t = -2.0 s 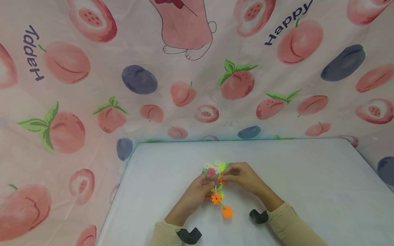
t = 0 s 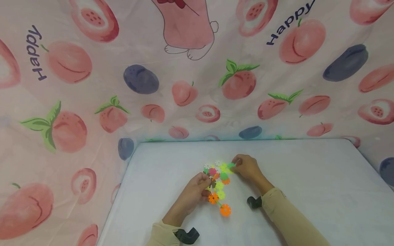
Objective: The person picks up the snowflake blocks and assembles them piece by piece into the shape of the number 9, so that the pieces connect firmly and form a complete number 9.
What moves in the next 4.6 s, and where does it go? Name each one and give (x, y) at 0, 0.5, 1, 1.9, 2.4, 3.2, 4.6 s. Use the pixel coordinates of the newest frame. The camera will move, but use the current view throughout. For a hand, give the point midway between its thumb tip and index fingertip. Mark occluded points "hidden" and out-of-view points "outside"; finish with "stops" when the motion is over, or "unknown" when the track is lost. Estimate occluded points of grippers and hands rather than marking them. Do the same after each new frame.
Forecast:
green snowflake block: (232, 166) (232, 170) (226, 171) (223, 171) (222, 172) (223, 172) (214, 173)
right hand: (233, 166) (234, 167) (229, 169) (225, 169) (224, 171) (226, 173) (222, 168)

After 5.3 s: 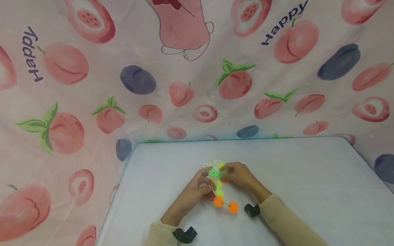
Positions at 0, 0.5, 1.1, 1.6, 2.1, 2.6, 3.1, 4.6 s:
snowflake block chain: (217, 199) (217, 198) (214, 198) (212, 198) (211, 200) (210, 200) (211, 202) (209, 204)

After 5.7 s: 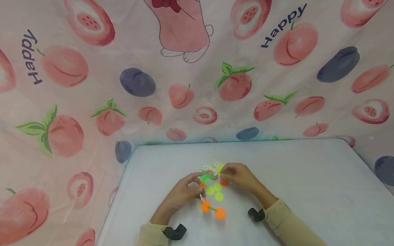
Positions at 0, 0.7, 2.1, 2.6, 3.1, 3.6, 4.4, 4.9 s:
orange snowflake block: (224, 183) (224, 182) (223, 179) (220, 176) (218, 175) stops

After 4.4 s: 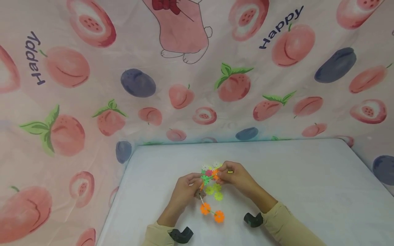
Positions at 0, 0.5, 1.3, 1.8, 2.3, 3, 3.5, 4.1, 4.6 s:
snowflake block chain: (202, 200) (202, 200) (198, 199) (195, 197) (194, 197) (194, 198) (196, 198) (199, 201) (200, 203)
green snowflake block: (206, 180) (205, 181) (200, 180) (197, 179) (196, 179) (196, 179) (197, 181) (197, 185) (198, 186)
orange snowflake block: (216, 174) (215, 175) (209, 173) (206, 172) (206, 171) (206, 173) (204, 173) (205, 175) (206, 176)
yellow snowflake block: (219, 196) (219, 196) (219, 196) (219, 196) (218, 195) (220, 195) (219, 188) (217, 179) (215, 176)
left hand: (205, 177) (205, 180) (199, 179) (196, 178) (195, 177) (195, 178) (195, 180) (199, 178) (201, 181)
right hand: (219, 175) (216, 174) (218, 175) (217, 187) (218, 195) (221, 193) (222, 187) (220, 179) (218, 178)

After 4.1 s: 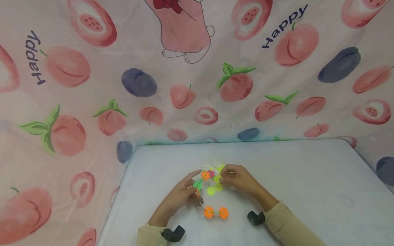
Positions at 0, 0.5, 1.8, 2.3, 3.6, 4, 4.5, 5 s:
yellow snowflake block: (218, 180) (216, 177) (217, 177) (216, 178) (209, 175) (205, 173) stops
right hand: (221, 180) (219, 178) (219, 179) (217, 180) (223, 171) (230, 170) (231, 171) (232, 173)

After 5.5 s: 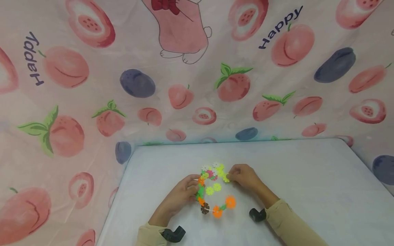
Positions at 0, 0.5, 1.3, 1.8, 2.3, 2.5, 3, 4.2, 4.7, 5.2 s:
green snowflake block: (201, 194) (200, 196) (199, 199) (199, 199) (198, 198) (196, 198) (198, 198) (196, 203) stops
orange snowflake block: (202, 182) (203, 184) (205, 186) (205, 185) (204, 185) (204, 184) (205, 184) (199, 188) (195, 186) (194, 186)
yellow snowflake block: (205, 176) (207, 178) (210, 182) (210, 182) (209, 180) hidden hidden (201, 182) (196, 180) (194, 180)
yellow snowflake block: (227, 178) (222, 178) (217, 178) (217, 180) (217, 182) (216, 182) (215, 182) (206, 178) (199, 174) (198, 174)
left hand: (202, 181) (203, 182) (205, 184) (206, 184) (205, 182) (205, 182) (206, 181) (202, 178) (196, 174) (196, 173)
right hand: (229, 177) (225, 176) (219, 176) (218, 178) (219, 181) (218, 181) (218, 180) (212, 179) (217, 179) (216, 184)

